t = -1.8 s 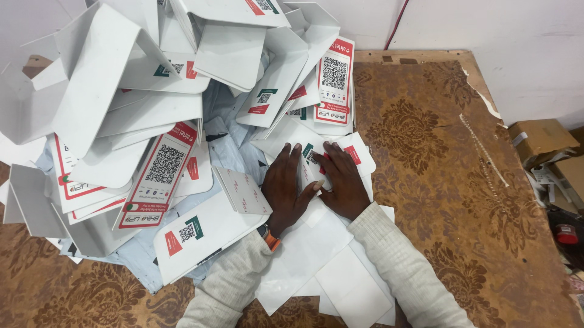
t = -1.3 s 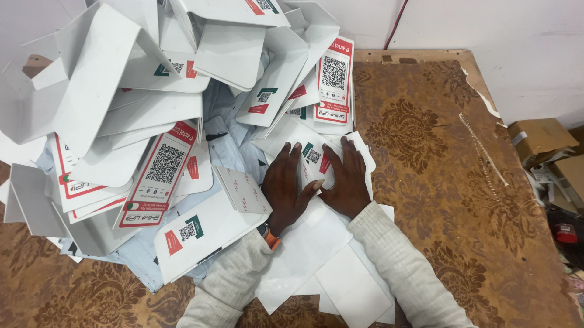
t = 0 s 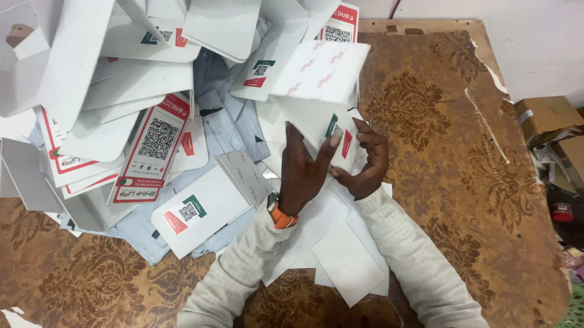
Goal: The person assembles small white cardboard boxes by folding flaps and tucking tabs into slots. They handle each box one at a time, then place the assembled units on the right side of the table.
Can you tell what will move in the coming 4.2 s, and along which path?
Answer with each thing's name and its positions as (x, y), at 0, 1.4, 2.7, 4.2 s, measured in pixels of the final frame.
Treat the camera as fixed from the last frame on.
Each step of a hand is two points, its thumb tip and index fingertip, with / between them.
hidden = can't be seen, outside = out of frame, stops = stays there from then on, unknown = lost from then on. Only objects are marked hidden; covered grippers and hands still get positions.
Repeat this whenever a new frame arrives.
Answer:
first stack of white folded QR stands: (321, 105) (353, 110) (340, 128) (357, 139)
left hand: (334, 143)/(315, 125) (326, 148)/(308, 118) (301, 157)/(303, 120) (330, 151)/(321, 145)
right hand: (330, 169)/(361, 137) (381, 151)/(376, 135) (347, 146)/(364, 119) (356, 160)/(347, 149)

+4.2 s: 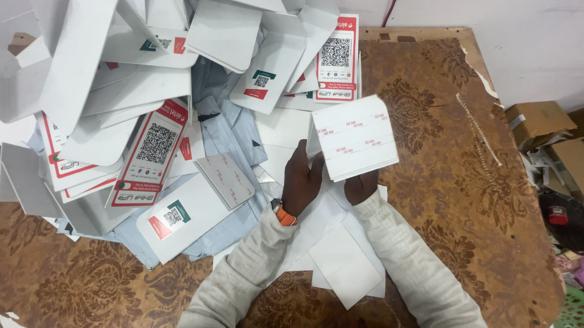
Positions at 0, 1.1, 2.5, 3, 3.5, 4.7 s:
first stack of white folded QR stands: (351, 141) (337, 116) (467, 60) (467, 51) (469, 43) (462, 42)
left hand: (324, 153)/(316, 147) (325, 156)/(331, 155) (309, 148)/(318, 132) (310, 147)/(322, 135) stops
right hand: (350, 162)/(342, 151) (313, 179)/(339, 142) (443, 97)/(466, 82) (450, 87)/(472, 69) (451, 81)/(473, 63) (448, 77)/(466, 59)

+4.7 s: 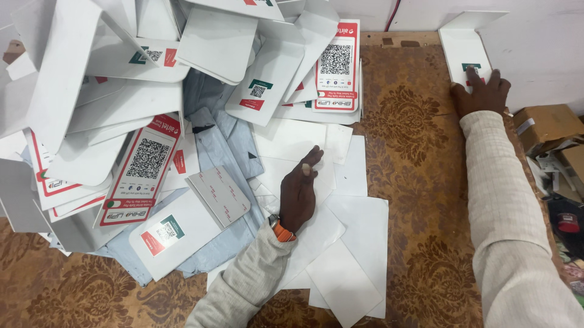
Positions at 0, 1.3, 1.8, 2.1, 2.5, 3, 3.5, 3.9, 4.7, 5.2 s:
first stack of white folded QR stands: (467, 53) (468, 74) stops
nested white folded QR stands: (310, 111) (314, 118) (328, 112) (356, 120) (376, 134) (429, 150) (352, 147) (351, 150) (352, 149) (381, 108)
white folded stand with small QR sticker: (266, 75) (266, 75) (271, 76) (271, 77) (280, 70) (293, 67) (312, 93) (311, 101) (309, 114) (338, 137)
left hand: (307, 166)/(320, 154) (303, 138)/(284, 115) (289, 134)/(267, 112) (273, 132)/(267, 114) (265, 129)/(261, 114) (265, 132)/(264, 118) (315, 144)/(296, 122) (323, 148)/(296, 122) (324, 160)/(290, 122) (337, 186)/(322, 142)
right hand: (453, 88)/(472, 69) (330, 126)/(364, 83) (377, 100)/(384, 84) (403, 100)/(406, 89) (415, 99)/(420, 97) (433, 109)/(422, 104) (364, 110)/(373, 102) (358, 111)/(372, 108) (363, 113)/(378, 111) (392, 104)/(400, 101)

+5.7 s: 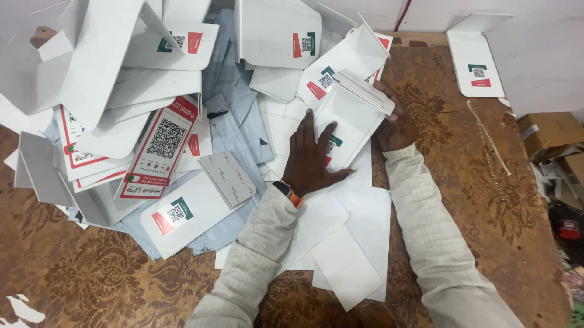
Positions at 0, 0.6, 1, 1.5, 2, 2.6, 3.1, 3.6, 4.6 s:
nested white folded QR stands: (370, 114) (361, 109) (334, 105) (323, 117) (333, 117) (333, 117) (334, 118) (334, 118) (338, 105)
white folded stand with small QR sticker: (347, 123) (350, 115) (328, 108) (317, 119) (329, 119) (329, 119) (330, 120) (331, 120) (334, 107)
left hand: (349, 172)/(331, 122) (325, 149)/(334, 118) (300, 140)/(310, 110) (290, 142)/(282, 136) (311, 152)/(295, 150) (312, 152)/(303, 153) (313, 156)/(304, 160) (312, 155)/(302, 161) (319, 142)/(315, 136)
right hand: (391, 117)/(377, 86) (377, 104)/(388, 91) (348, 122)/(363, 92) (345, 125)/(357, 102) (344, 125)/(361, 104) (344, 123)/(351, 108) (344, 122)/(352, 107) (345, 123)/(356, 109) (327, 139)/(330, 129)

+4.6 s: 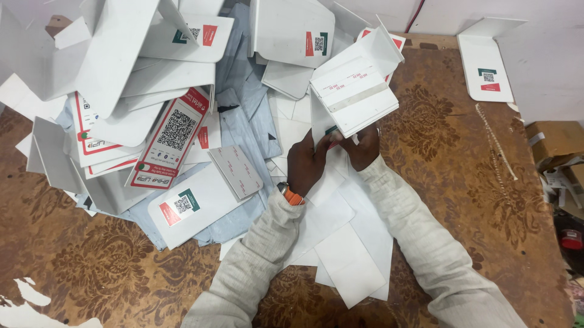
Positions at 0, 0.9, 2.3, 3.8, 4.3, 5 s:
nested white folded QR stands: (349, 100) (338, 99) (466, 63) (497, 57) (494, 53) (491, 50)
white folded stand with small QR sticker: (345, 102) (334, 100) (462, 67) (497, 59) (494, 55) (491, 52)
left hand: (328, 137)/(325, 130) (320, 131)/(320, 134) (325, 135)/(335, 129) stops
right hand: (336, 135)/(339, 125) (338, 147)/(341, 118) (430, 113)/(459, 95) (480, 100)/(504, 84) (480, 97)/(503, 81) (478, 92)/(499, 78)

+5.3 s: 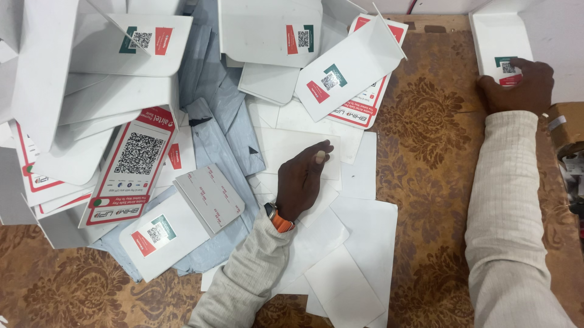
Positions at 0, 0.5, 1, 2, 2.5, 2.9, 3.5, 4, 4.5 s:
nested white folded QR stands: (504, 42) (503, 43) (504, 43) (503, 64) stops
white folded stand with small QR sticker: (504, 44) (503, 45) (504, 45) (503, 64) stops
white folded stand with small QR sticker: (349, 69) (349, 69) (349, 69) (349, 74) (371, 91) (353, 105) (298, 93) (297, 93) (293, 95)
folded stand with red Airtel QR face: (363, 100) (363, 100) (363, 100) (363, 100) (363, 100) (363, 100) (404, 94) (383, 106) (357, 131)
left hand: (321, 152)/(327, 144) (324, 152)/(330, 146) (323, 153)/(330, 147) (322, 156)/(328, 148) (322, 159)/(303, 134) (319, 155)/(306, 141) (293, 148)/(294, 140) (292, 145)/(295, 138) (290, 145)/(293, 133)
right hand: (489, 87)/(515, 70) (488, 86)/(516, 71) (484, 84)/(514, 71) (369, 88)/(382, 73) (388, 101)/(395, 82) (375, 110)/(382, 97) (419, 98)/(404, 85) (410, 112)/(372, 94) (409, 142)/(336, 111)

